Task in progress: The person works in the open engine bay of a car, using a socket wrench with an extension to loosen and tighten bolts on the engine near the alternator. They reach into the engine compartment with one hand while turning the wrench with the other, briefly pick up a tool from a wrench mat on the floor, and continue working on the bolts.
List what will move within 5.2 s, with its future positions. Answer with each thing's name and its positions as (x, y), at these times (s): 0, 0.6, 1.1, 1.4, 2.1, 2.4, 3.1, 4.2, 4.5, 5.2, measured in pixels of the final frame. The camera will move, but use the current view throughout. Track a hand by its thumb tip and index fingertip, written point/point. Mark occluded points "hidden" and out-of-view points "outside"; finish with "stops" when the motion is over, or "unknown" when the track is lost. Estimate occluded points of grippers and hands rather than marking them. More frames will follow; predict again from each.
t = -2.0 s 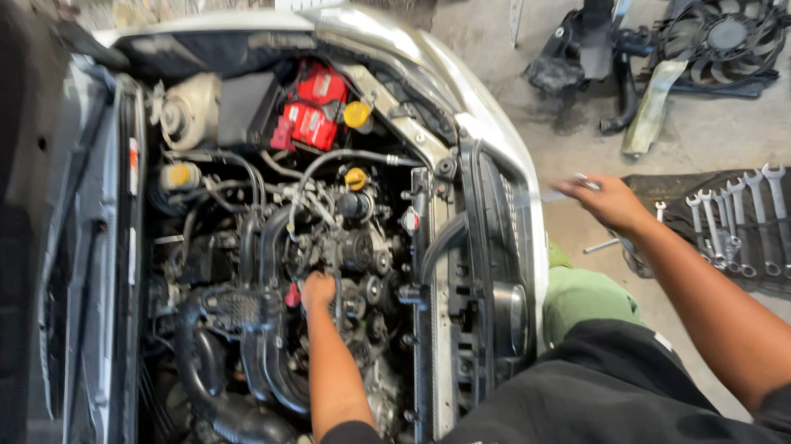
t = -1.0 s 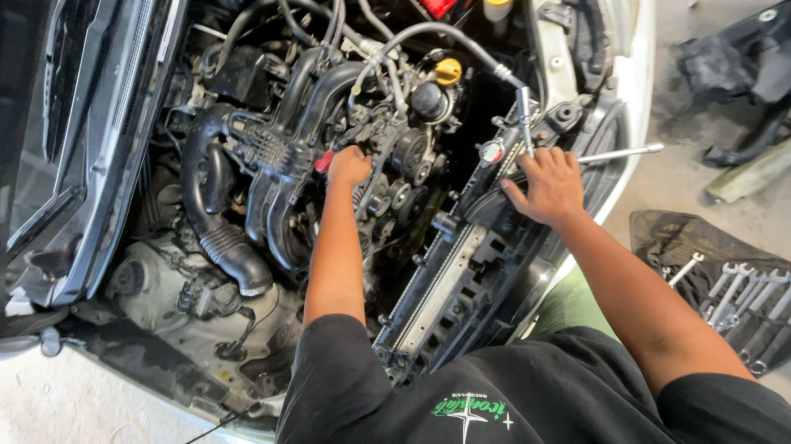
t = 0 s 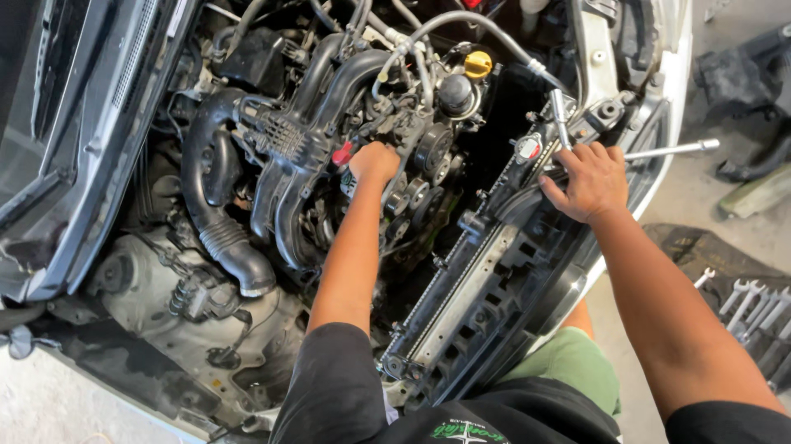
left hand: (393, 146)/(382, 155) (389, 152)/(377, 154) (383, 148)/(372, 151) (378, 146)/(366, 153) (376, 151)/(367, 151) (374, 155)/(366, 150) (378, 148)/(365, 156) stops
right hand: (543, 180)/(559, 162) (537, 181)/(555, 168) (531, 179)/(548, 163) stops

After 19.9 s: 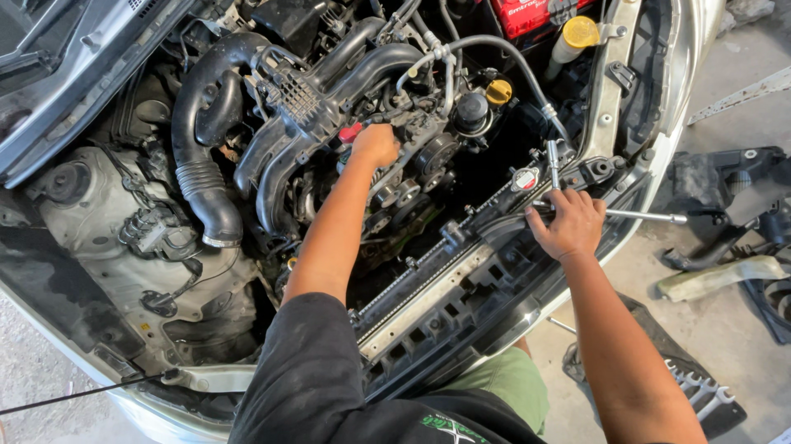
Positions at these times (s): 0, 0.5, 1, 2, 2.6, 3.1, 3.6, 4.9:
chrome socket wrench with extension: (599, 212) (599, 212) (598, 210) (584, 195) (470, 282) (531, 267) (674, 328) hidden
small silver bolt: hidden hidden (379, 146) (384, 382) (374, 375) (345, 374) (391, 367) (411, 344)
left hand: (397, 145)/(390, 143) (398, 133)/(387, 144) (369, 147)/(370, 147) (366, 382)/(362, 360) (359, 373)/(353, 357) (332, 378)/(328, 362) (380, 365)/(381, 350) (403, 341)/(396, 325)
right hand: (529, 210)/(549, 206) (529, 210)/(549, 205) (528, 210)/(548, 204) (511, 191)/(531, 173) (459, 287)/(461, 280) (496, 239)/(501, 247) (681, 305)/(680, 310) (435, 353)/(431, 336)

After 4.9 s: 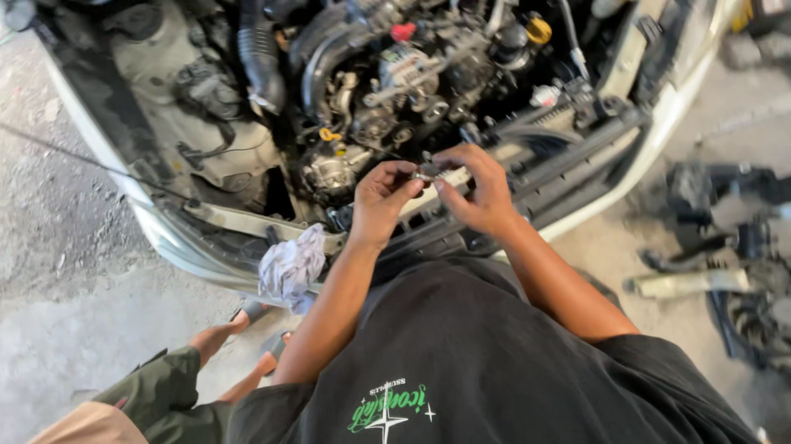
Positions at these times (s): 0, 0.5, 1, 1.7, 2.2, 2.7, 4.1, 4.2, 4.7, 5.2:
small silver bolt: (424, 176) (385, 162) (404, 157) (404, 177) (406, 182) (397, 166) (428, 164) (435, 166) (436, 174) (434, 173)
left hand: (416, 182)/(413, 168) (379, 172)/(376, 155) (399, 172)/(393, 159) (392, 186)/(391, 177) (386, 178)/(389, 174) (380, 175)/(378, 157) (391, 175)/(388, 175) (378, 165)/(376, 165) (375, 116)/(371, 115) (386, 109)/(387, 97)
right hand: (444, 178)/(445, 160) (397, 165)/(394, 149) (419, 162)/(417, 158) (408, 184)/(404, 165) (418, 184)/(418, 169) (414, 172)/(416, 151) (426, 175)/(429, 168) (436, 170)/(440, 165) (436, 176)/(442, 172) (432, 177)/(439, 173)

